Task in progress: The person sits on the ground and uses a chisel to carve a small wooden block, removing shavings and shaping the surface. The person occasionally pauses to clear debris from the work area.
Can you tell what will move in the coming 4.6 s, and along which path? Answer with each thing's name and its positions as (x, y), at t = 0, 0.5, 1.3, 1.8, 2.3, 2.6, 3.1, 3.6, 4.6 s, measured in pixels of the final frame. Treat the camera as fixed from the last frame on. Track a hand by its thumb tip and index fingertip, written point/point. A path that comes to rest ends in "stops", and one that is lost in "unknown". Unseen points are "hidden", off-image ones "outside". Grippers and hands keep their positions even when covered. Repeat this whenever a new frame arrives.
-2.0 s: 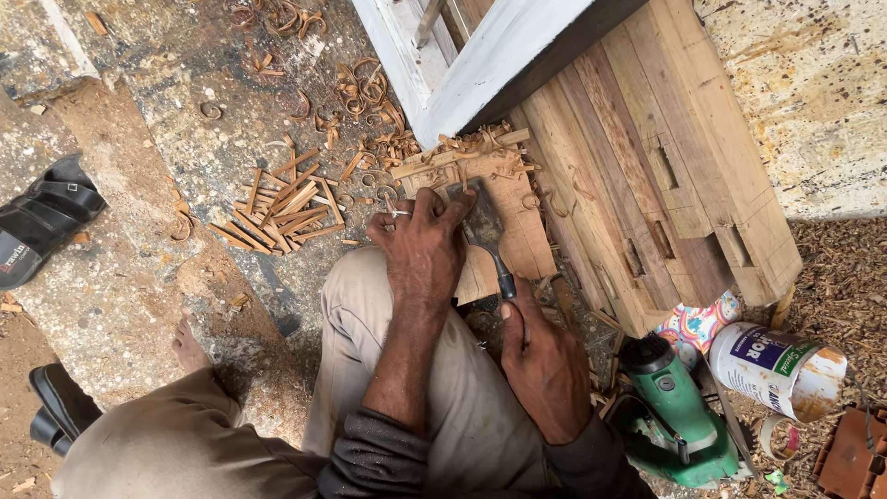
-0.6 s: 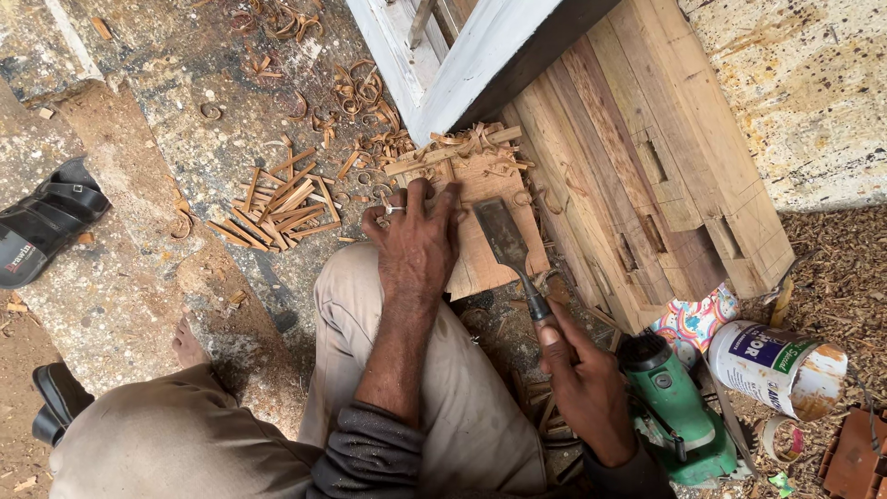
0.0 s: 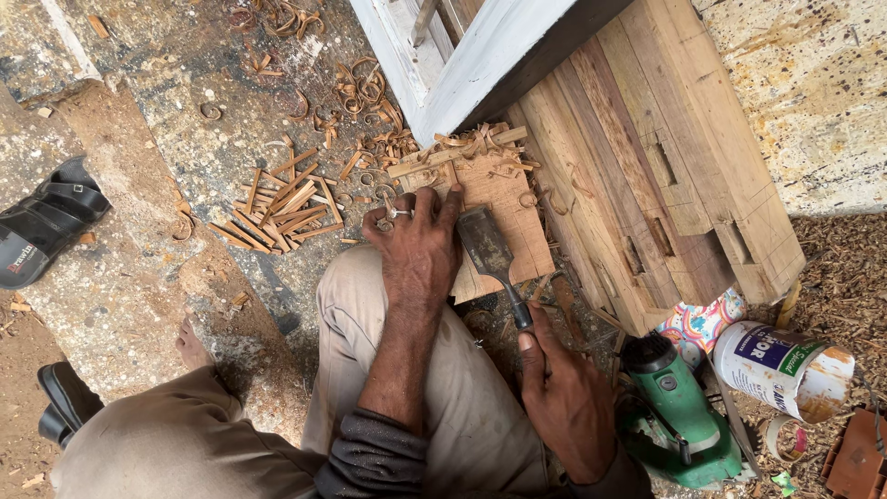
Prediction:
wide chisel with wooden handle: (521, 313) (507, 284) (549, 257) (544, 308) (528, 307) (514, 305) (495, 255) (503, 297) (524, 281)
small wooden peg: (452, 182) (451, 176) (455, 192) (460, 189) (457, 192) (460, 188) (457, 189) (454, 190) (457, 212)
left hand: (437, 222)/(456, 189) (451, 222)/(460, 195) (448, 220)/(442, 183) (459, 221)/(454, 214) (451, 236)/(461, 197) (449, 242)/(467, 206) (448, 237)/(458, 208) (445, 233)/(460, 211) (448, 238)/(457, 201)
right hand: (526, 345)/(535, 309) (511, 311)/(522, 280) (577, 271)/(533, 281) (560, 329)/(546, 299) (545, 332)/(540, 302) (523, 331)/(532, 297) (497, 290)/(508, 254) (510, 323)/(518, 291) (554, 304)/(513, 300)

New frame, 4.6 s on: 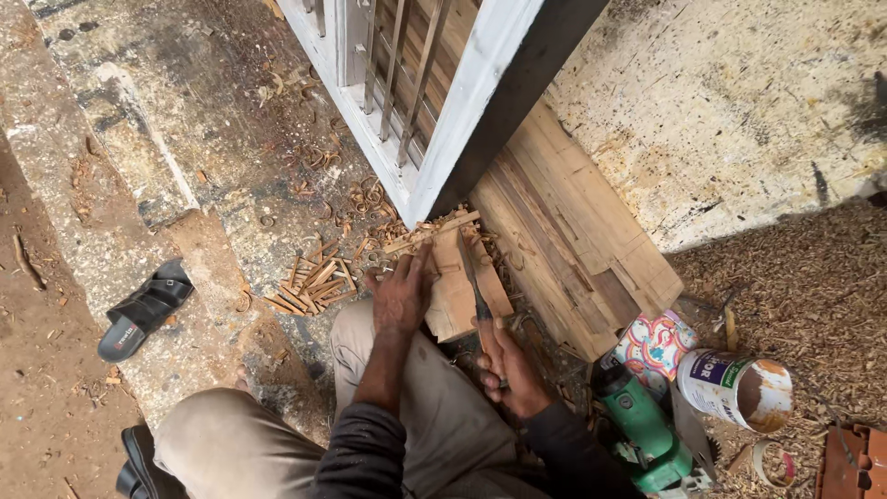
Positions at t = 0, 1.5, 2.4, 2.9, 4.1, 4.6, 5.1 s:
wide chisel with wooden handle: (481, 308) (500, 300) (432, 315) (504, 329) (497, 339) stops
small wooden peg: (431, 258) (323, 301) hidden hidden hidden hidden hidden
small wooden peg: hidden hidden hidden hidden (555, 352) (448, 349) (456, 345)
left hand: (425, 278)/(430, 250) (326, 299)/(316, 293) (314, 294)/(300, 288) (311, 296)/(304, 286) (311, 298)/(304, 290) (451, 351)/(453, 341) (466, 365)/(461, 328)
right hand: (502, 323)/(477, 325) (510, 322)/(510, 292) (447, 346)/(452, 307) (498, 349)/(504, 335) (558, 362)/(562, 339) (456, 369)/(455, 354) (464, 347)/(457, 340)

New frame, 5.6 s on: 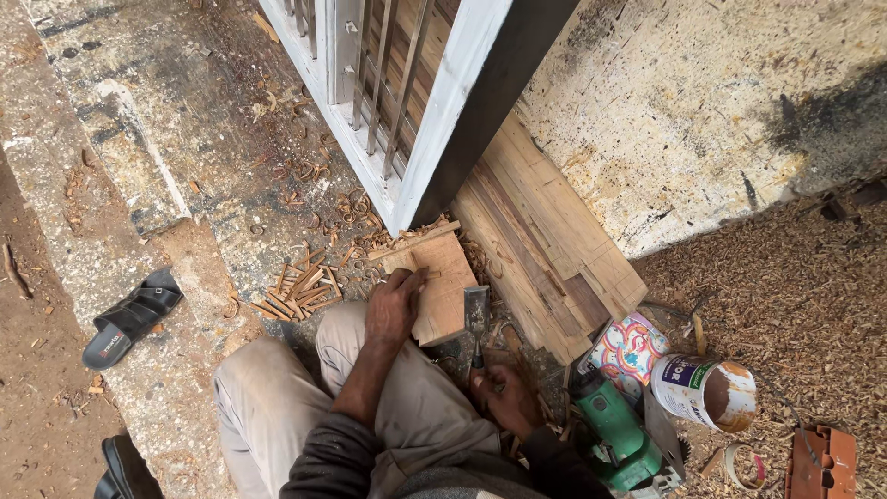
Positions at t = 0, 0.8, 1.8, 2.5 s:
wide chisel with wooden handle: (478, 359) (474, 337) (465, 344) (461, 346)
right hand: (478, 375)/(484, 367) (476, 364)/(479, 348) (473, 368)/(480, 344) (474, 366)/(475, 338)

